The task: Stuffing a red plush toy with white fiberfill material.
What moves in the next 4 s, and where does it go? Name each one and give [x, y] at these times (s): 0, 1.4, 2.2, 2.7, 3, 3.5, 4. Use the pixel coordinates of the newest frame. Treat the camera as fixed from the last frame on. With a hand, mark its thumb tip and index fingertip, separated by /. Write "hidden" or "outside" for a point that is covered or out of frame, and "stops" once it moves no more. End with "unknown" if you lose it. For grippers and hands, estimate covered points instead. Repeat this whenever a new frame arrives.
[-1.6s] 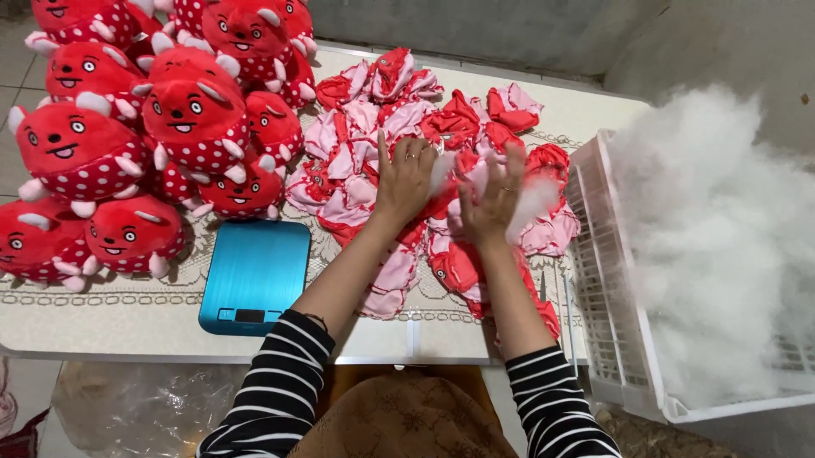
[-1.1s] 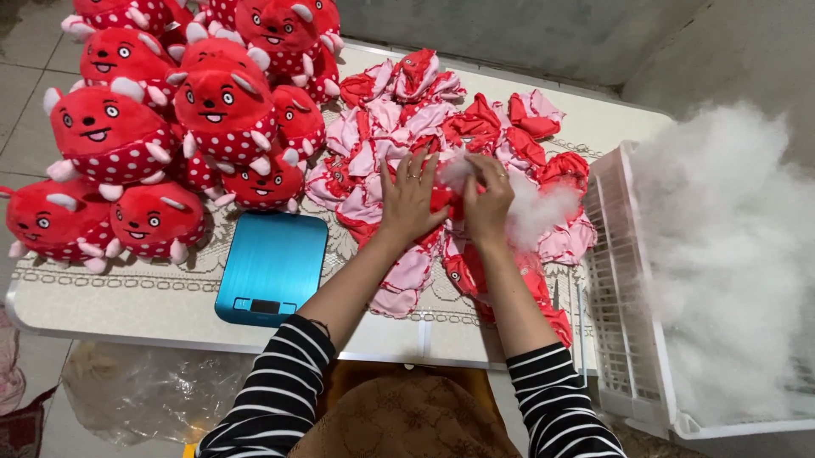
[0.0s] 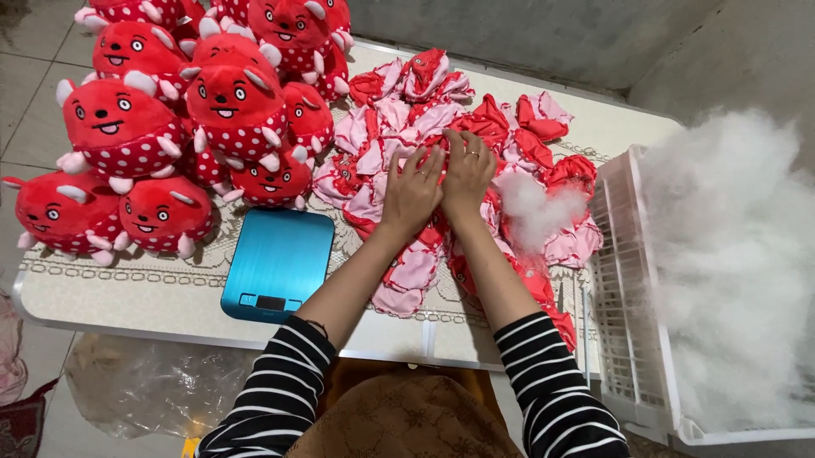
left hand: [437, 180]/[445, 151] [425, 191]/[437, 158] [437, 188]/[443, 154] [431, 201]/[437, 179] [430, 201]/[437, 176] [429, 202]/[437, 172] [432, 200]/[445, 178]
right hand: [444, 154]/[448, 133] [449, 197]/[439, 151] [452, 192]/[452, 156] [441, 178]/[437, 163] [451, 212]/[447, 161] [449, 192]/[448, 158] [447, 177]/[443, 163]

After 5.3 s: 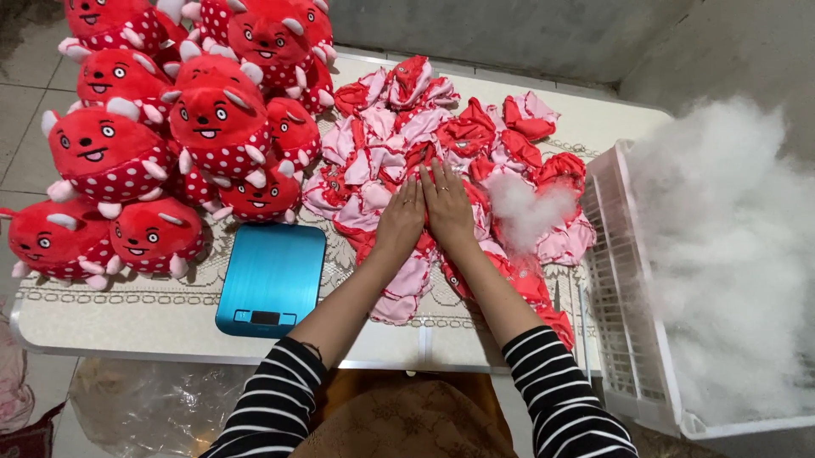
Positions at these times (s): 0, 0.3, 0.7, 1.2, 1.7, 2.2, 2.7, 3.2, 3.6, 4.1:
left hand: [416, 204]/[422, 182] [419, 205]/[424, 186] [417, 222]/[420, 187] [494, 206]/[512, 170] [503, 197]/[508, 183] [495, 196]/[501, 183] [495, 194]/[496, 187] [485, 190]/[483, 190] [492, 196]/[494, 189] [499, 193]/[504, 177]
right hand: [428, 190]/[421, 167] [428, 173]/[427, 173] [424, 208]/[416, 185] [499, 210]/[509, 181] [495, 204]/[504, 184] [510, 193]/[516, 183] [502, 194]/[504, 185] [511, 197]/[515, 183] [501, 200]/[507, 177] [500, 195]/[505, 180]

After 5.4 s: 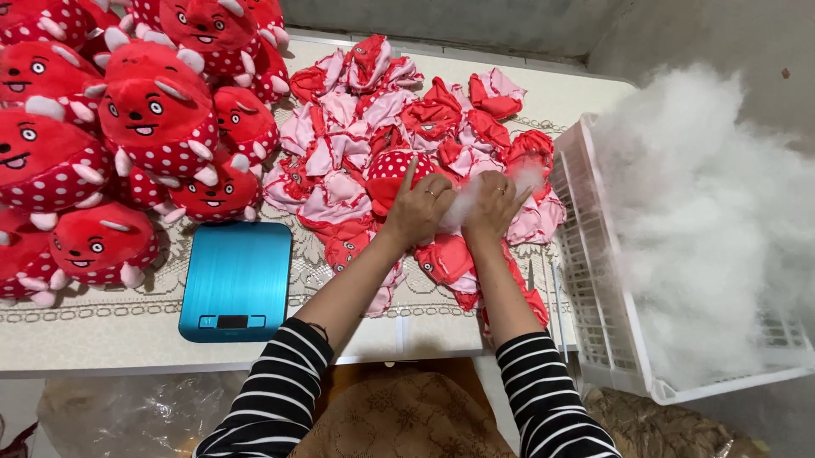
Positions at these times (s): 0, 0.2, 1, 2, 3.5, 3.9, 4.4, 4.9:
small tuft of white fiberfill: [456, 211] [453, 192] [417, 175] [394, 173] hidden hidden hidden hidden
left hand: [450, 197]/[450, 193] [444, 181]/[454, 169] [396, 178]/[394, 142] [390, 173]/[384, 142] [383, 177]/[374, 142] [399, 178]/[385, 150] [381, 188]/[386, 152] [386, 196]/[390, 172]
right hand: [483, 186]/[485, 175] [454, 206]/[466, 163] [410, 185]/[406, 169] [396, 167]/[394, 139] [395, 198]/[386, 182] [394, 162]/[392, 135] [395, 190]/[384, 145] [403, 179]/[393, 150]

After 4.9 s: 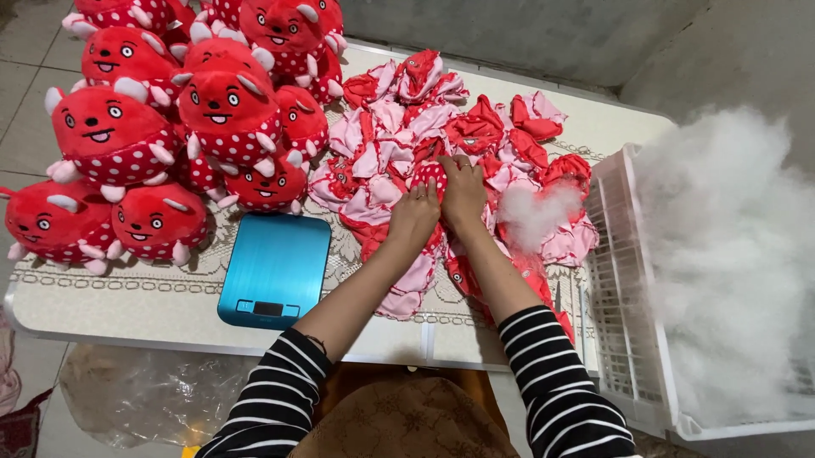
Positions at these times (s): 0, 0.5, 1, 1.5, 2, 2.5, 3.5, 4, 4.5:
left hand: [426, 202]/[432, 180] [418, 191]/[423, 167] [427, 204]/[431, 187] [435, 195]/[444, 167] [429, 200]/[437, 181] [432, 199]/[436, 178] [421, 193]/[428, 179] [430, 197]/[436, 188] [428, 201]/[432, 203]
right hand: [445, 187]/[440, 159] [447, 198]/[436, 163] [435, 181]/[427, 167] [448, 206]/[438, 168] [437, 177]/[440, 163] [446, 206]/[437, 173] [438, 202]/[439, 191] [449, 203]/[444, 195] [449, 197]/[443, 187]

